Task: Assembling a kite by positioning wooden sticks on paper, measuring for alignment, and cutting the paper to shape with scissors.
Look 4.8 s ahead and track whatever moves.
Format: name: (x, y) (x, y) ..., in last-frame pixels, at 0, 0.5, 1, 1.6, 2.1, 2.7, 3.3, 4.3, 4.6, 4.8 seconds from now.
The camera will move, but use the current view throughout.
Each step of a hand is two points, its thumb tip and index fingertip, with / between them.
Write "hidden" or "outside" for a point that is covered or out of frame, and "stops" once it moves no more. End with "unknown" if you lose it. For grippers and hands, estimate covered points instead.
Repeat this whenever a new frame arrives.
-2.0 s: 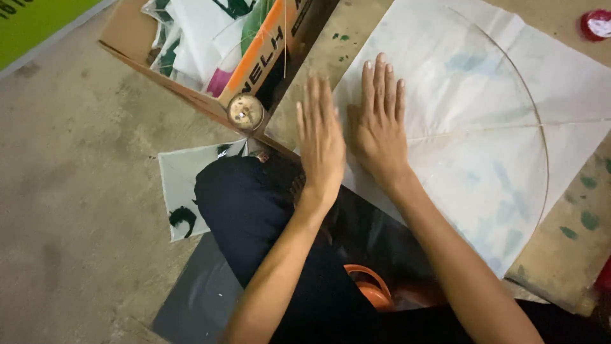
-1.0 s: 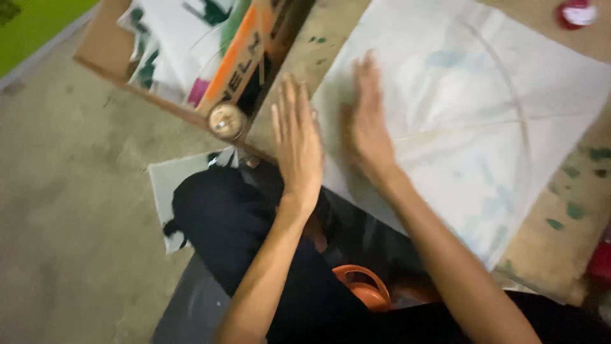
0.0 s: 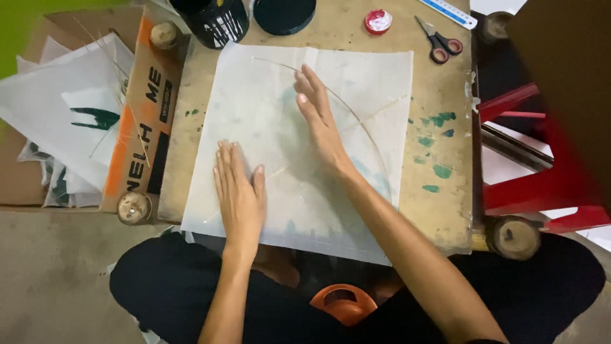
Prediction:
white kite paper with stick frame: (304, 153) (303, 150) (300, 152) (300, 152) (300, 152) (300, 152) (292, 151) (308, 183) (322, 181) (307, 161)
left hand: (260, 167)/(232, 144) (263, 168)/(233, 146) (316, 140)/(301, 131) (418, 144)/(419, 107) (382, 120)/(391, 116) (380, 101)/(372, 77) (368, 141)/(350, 111) (354, 227)/(361, 184) (354, 212)/(371, 180) (364, 104)/(366, 82)
right hand: (299, 94)/(304, 63) (324, 82)/(317, 56) (411, 99)/(375, 93) (447, 130)/(406, 101) (410, 123)/(409, 115) (421, 141)/(409, 118) (460, 59)/(456, 50) (423, 43)/(447, 22) (367, 33)/outside (369, 34)/outside

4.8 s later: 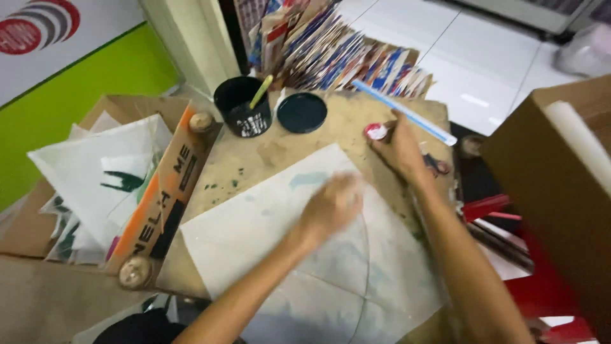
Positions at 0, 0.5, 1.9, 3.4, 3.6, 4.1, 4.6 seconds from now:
small red and white jar: (376, 132) (377, 127) (252, 150) (252, 150) (252, 150) (252, 150) (241, 145)
round dark paint tub lid: (302, 112) (302, 112) (305, 113) (235, 89) stops
left hand: (364, 199)/(366, 181) (366, 139)/(372, 103) (304, 125)/(278, 118) (219, 108)/(200, 100) (214, 106)/(197, 98) (243, 164)/(222, 134) (236, 159)/(220, 135)
right hand: (370, 143)/(394, 112) (372, 139)/(389, 104) (329, 100)/(337, 92) (257, 99)/(250, 70) (266, 100)/(251, 69) (257, 157)/(252, 112) (252, 154)/(254, 131)

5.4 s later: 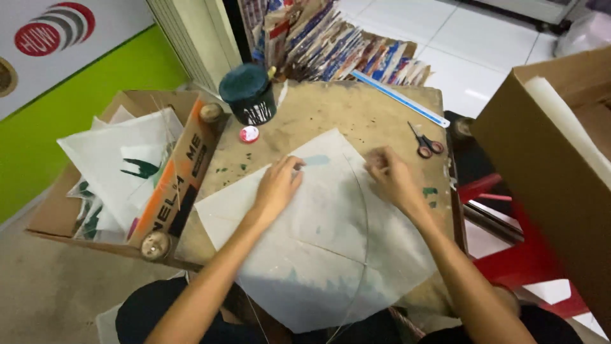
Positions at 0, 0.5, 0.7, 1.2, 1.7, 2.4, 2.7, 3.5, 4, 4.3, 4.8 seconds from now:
white kite paper with stick frame: (317, 234) (320, 228) (334, 225) (338, 215) (336, 214) (336, 212) (337, 212) (334, 211) (334, 212) stops
left hand: (301, 174)/(304, 163) (319, 159)/(323, 156) (364, 152)/(369, 148) (364, 154)/(368, 152) (365, 152)/(370, 150) (369, 160)/(374, 157) (369, 160)/(374, 158) (371, 226)/(378, 219) (386, 228)/(392, 219) (391, 190)/(396, 172) (394, 191)/(396, 176)
right hand: (371, 170)/(375, 156) (363, 171)/(367, 155) (393, 181)/(401, 169) (401, 175)/(413, 164) (401, 177)/(411, 166) (401, 176)/(411, 166) (401, 176)/(411, 166) (397, 176)/(405, 160) (397, 176)/(403, 162) (409, 164)/(413, 152) (437, 120)/(440, 110)

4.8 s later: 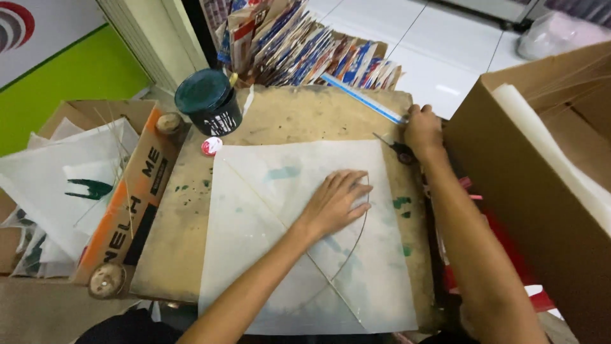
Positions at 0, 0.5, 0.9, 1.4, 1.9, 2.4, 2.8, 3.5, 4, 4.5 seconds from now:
blue and silver ruler: (366, 100) (394, 120) (386, 191) (376, 196) stops
left hand: (368, 206)/(369, 189) (367, 206)/(366, 183) (366, 207)/(366, 187) (366, 206)/(365, 188) (366, 207)/(364, 187) (366, 207)/(365, 189) (366, 206)/(364, 175) (373, 210)/(364, 155) stops
right hand: (409, 124)/(411, 115) (416, 159)/(418, 157) (397, 237)/(397, 231) (377, 246)/(381, 240) (376, 250)/(377, 245) (374, 250)/(377, 237) (375, 244)/(387, 216) (376, 227)/(378, 205) stops

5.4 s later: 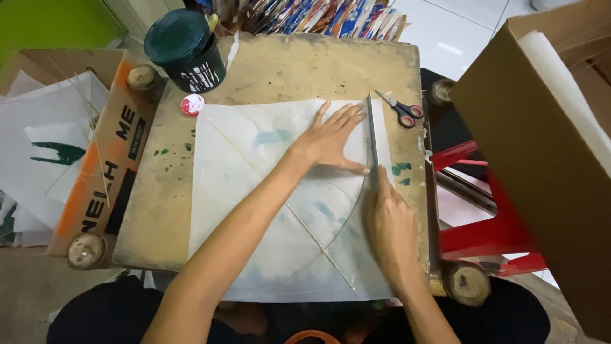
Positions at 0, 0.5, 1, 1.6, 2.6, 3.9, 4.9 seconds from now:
blue and silver ruler: (374, 164) (377, 131) (379, 160) (373, 162) (393, 165) (375, 170) (369, 173)
left hand: (372, 176)/(366, 116) (370, 174)/(366, 115) (372, 177)/(366, 115) (373, 178)/(370, 107) (371, 178)/(370, 109) (371, 176)/(371, 127) (373, 175)/(373, 123)
right hand: (378, 198)/(379, 168) (379, 150)/(383, 126) (373, 194)/(376, 166) (373, 197)/(375, 170) (395, 188)/(398, 168) (387, 193)/(377, 174) (379, 213)/(370, 186)

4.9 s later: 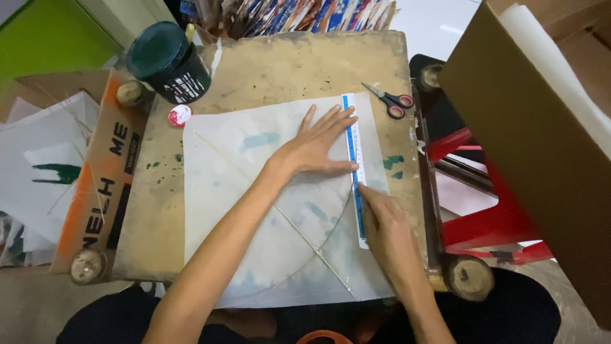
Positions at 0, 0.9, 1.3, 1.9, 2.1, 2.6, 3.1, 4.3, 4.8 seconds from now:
left hand: (361, 171)/(359, 117) (359, 170)/(355, 118) (359, 170)/(355, 118) (361, 169)/(357, 118) (361, 171)/(358, 118) (362, 172)/(359, 118) (360, 171)/(357, 145) (361, 167)/(357, 123) (360, 172)/(352, 117)

